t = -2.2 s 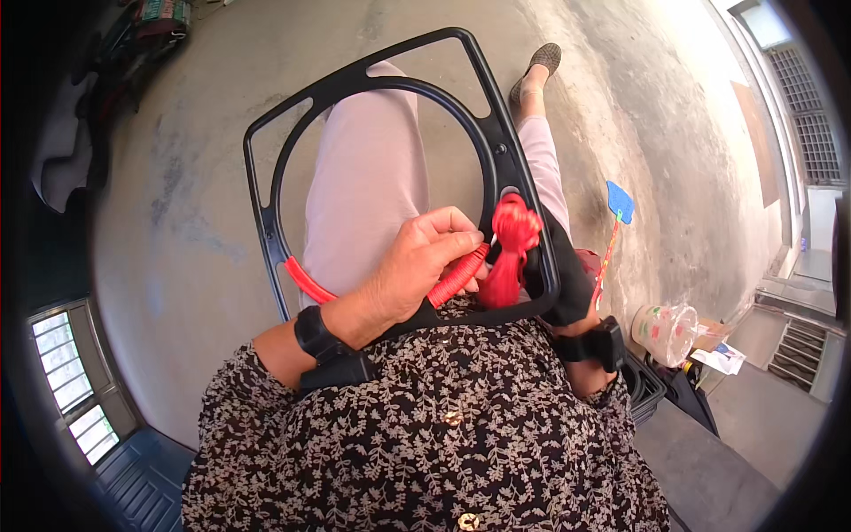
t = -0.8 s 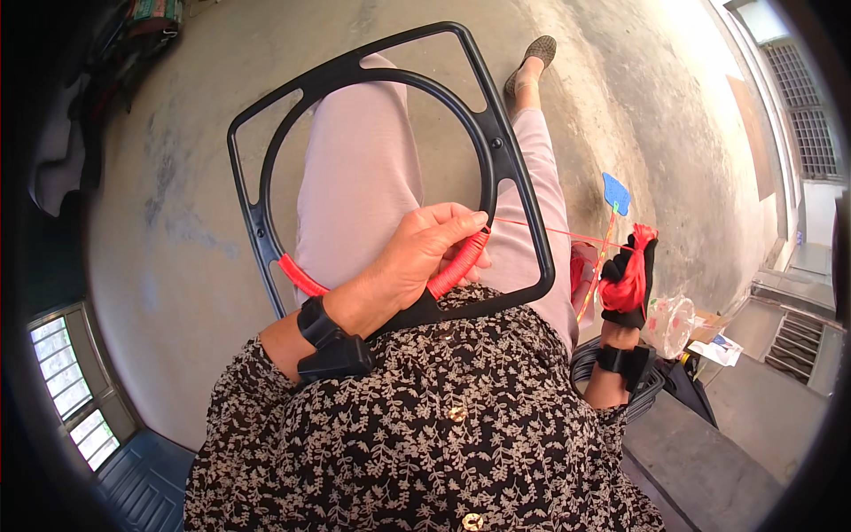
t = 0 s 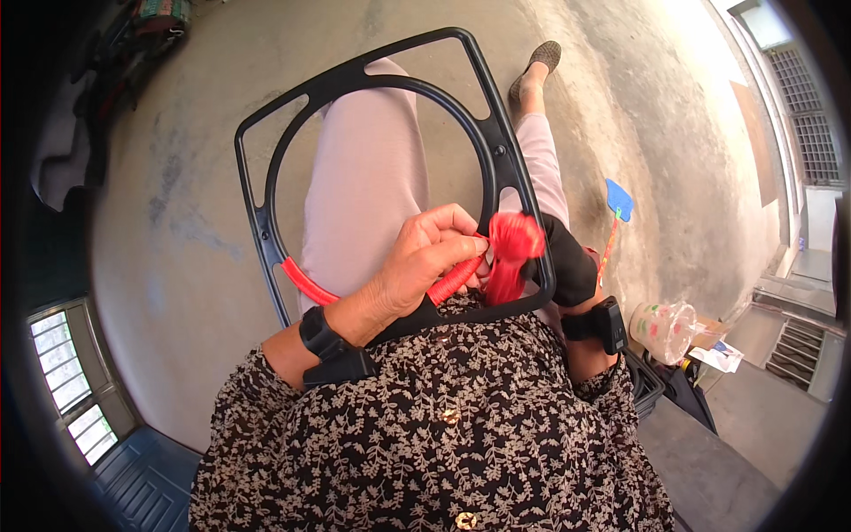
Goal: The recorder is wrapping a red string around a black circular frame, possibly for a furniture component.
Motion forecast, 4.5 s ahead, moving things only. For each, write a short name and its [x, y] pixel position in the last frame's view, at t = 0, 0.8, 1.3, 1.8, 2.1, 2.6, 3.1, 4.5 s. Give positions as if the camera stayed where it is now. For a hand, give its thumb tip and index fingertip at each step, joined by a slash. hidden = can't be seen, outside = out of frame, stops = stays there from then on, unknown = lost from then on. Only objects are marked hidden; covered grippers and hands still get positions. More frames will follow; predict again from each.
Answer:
bundle of red string: [511, 255] [495, 232] [490, 207] [592, 277] [593, 310] [528, 270] [553, 280] [565, 197]
left hand: [482, 241]/[479, 240] [464, 211]/[489, 227] [465, 215]/[489, 237] [485, 226]/[491, 249] [487, 224]/[489, 238] [477, 233]/[480, 244] [476, 246]/[475, 258] [437, 224]/[440, 230]
right hand: [521, 261]/[496, 224] [498, 217]/[481, 205] [486, 190]/[470, 178] [608, 237]/[587, 248] [580, 300]/[570, 266] [502, 278]/[504, 241] [516, 293]/[508, 260] [586, 183]/[561, 175]

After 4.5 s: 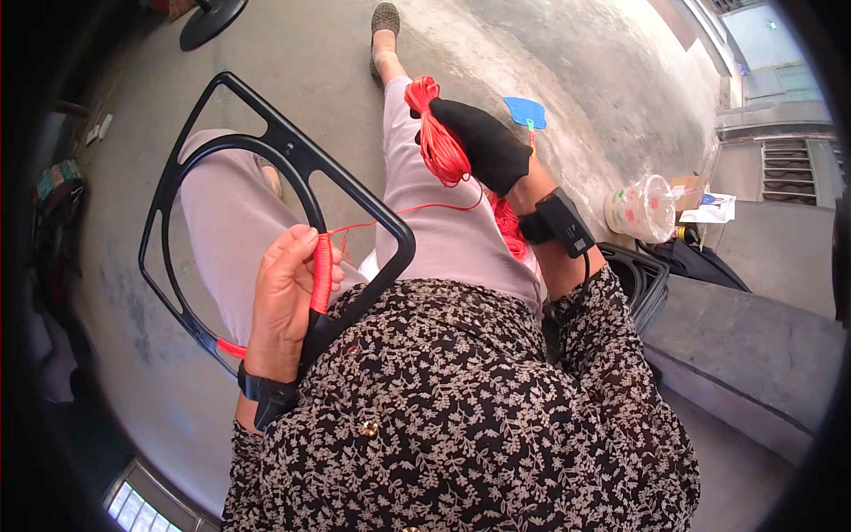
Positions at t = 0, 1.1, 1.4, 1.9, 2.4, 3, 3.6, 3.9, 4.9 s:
bundle of red string: [436, 133] [406, 90] [402, 153] [370, 234] [353, 208] [507, 115] [565, 142] [454, 173] [446, 125]
left hand: [309, 231]/[318, 233] [312, 227]/[323, 228] [324, 225]/[336, 226] [330, 237]/[340, 232] [321, 213]/[352, 219] [307, 205]/[356, 221] [336, 216]/[347, 223] [347, 219]/[355, 227] [350, 227]/[352, 231]
right hand: [446, 108]/[424, 114] [400, 75]/[396, 64] [402, 136]/[391, 143] [376, 236]/[346, 208] [371, 175]/[348, 175] [503, 86]/[482, 82] [569, 112]/[550, 111] [462, 160]/[444, 148] [455, 92]/[424, 88]

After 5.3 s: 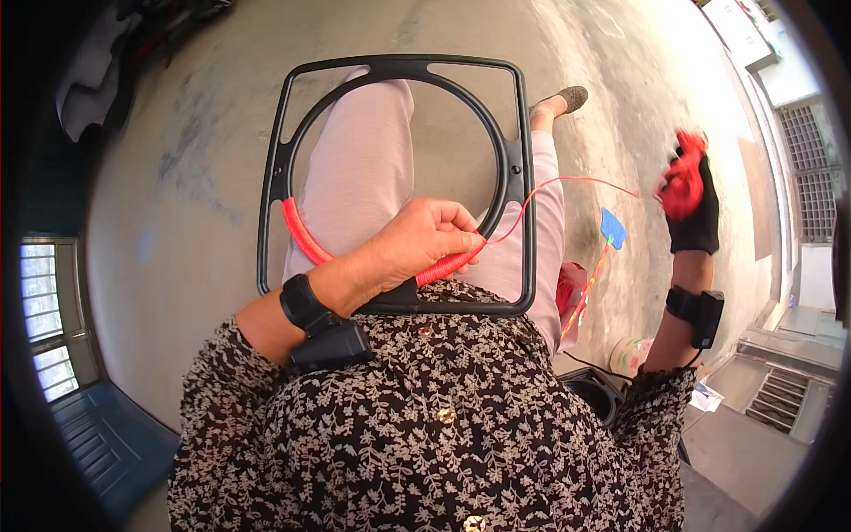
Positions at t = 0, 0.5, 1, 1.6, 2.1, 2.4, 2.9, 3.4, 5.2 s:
bundle of red string: [683, 177] [465, 209] [459, 270] [693, 311] [707, 291] [654, 212] [577, 233] [463, 263] [476, 210]
left hand: [477, 239]/[471, 240] [477, 249]/[473, 241] [480, 234]/[479, 242] [464, 223]/[461, 237] [466, 215]/[463, 230] [469, 221]/[465, 228] [477, 236]/[471, 232] [471, 234]/[479, 237] [474, 226]/[468, 221]
right hand: [684, 153]/[671, 139] [468, 209]/[450, 189] [481, 285]/[480, 246] [696, 324]/[697, 302] [705, 293]/[705, 277] [652, 215]/[654, 192] [467, 202]/[452, 183] [488, 280]/[481, 233] [478, 179]/[468, 164]

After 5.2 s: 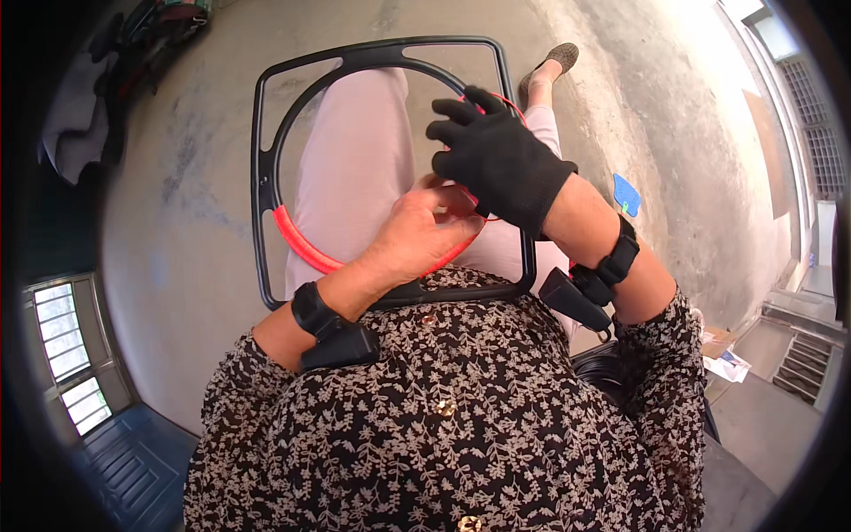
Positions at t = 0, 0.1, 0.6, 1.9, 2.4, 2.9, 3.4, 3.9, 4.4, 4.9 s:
bundle of red string: [473, 197] [455, 167] [479, 244] [438, 133] [492, 227] [633, 243] [678, 212] [466, 164] [477, 230] [464, 249]
left hand: [475, 213]/[469, 208] [481, 223]/[478, 220] [479, 206]/[485, 217] [474, 214]/[470, 206] [475, 210]/[480, 212] [476, 200]/[475, 213] [465, 194]/[467, 199] [475, 214]/[468, 211] [479, 213]/[484, 215] [476, 199]/[478, 208]
right hand: [473, 165]/[460, 152] [477, 172]/[457, 147] [504, 246]/[491, 218] [487, 146]/[475, 120] [509, 220]/[495, 179] [644, 216]/[613, 199] [679, 203]/[673, 177] [471, 153]/[456, 136] [512, 244]/[498, 195] [498, 257]/[488, 218]

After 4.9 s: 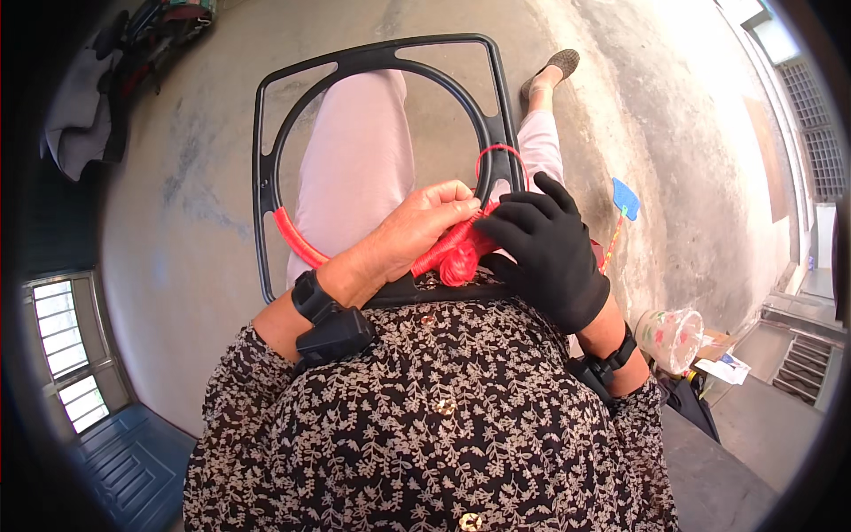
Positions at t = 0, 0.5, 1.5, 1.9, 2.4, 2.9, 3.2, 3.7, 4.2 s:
bundle of red string: [463, 253] [524, 239] [676, 128] [465, 151] [474, 207] [467, 250] [460, 248] [677, 222] [712, 238]
right hand: [496, 261]/[486, 222] [540, 252]/[535, 220] [682, 126]/[672, 107] [475, 156]/[467, 147] [498, 202]/[492, 162] [494, 256]/[484, 216] [488, 255]/[485, 227] [687, 199]/[665, 182] [718, 232]/[704, 215]

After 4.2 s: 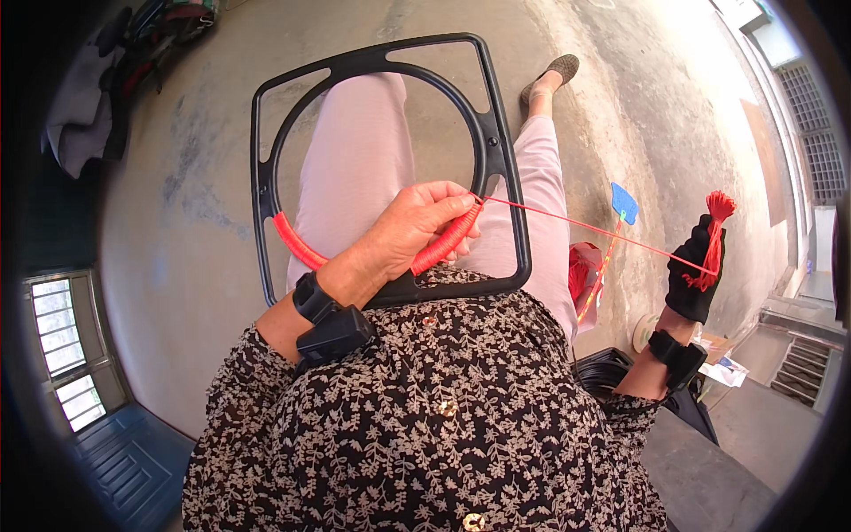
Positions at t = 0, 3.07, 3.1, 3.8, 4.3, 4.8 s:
bundle of red string: [713, 242] [555, 233] [555, 233] [553, 237] [550, 240] [547, 242]
right hand: [718, 236]/[705, 219] [556, 227]/[541, 217] [555, 229]/[541, 217] [554, 221]/[537, 221] [549, 227]/[533, 225] [545, 229]/[530, 226]

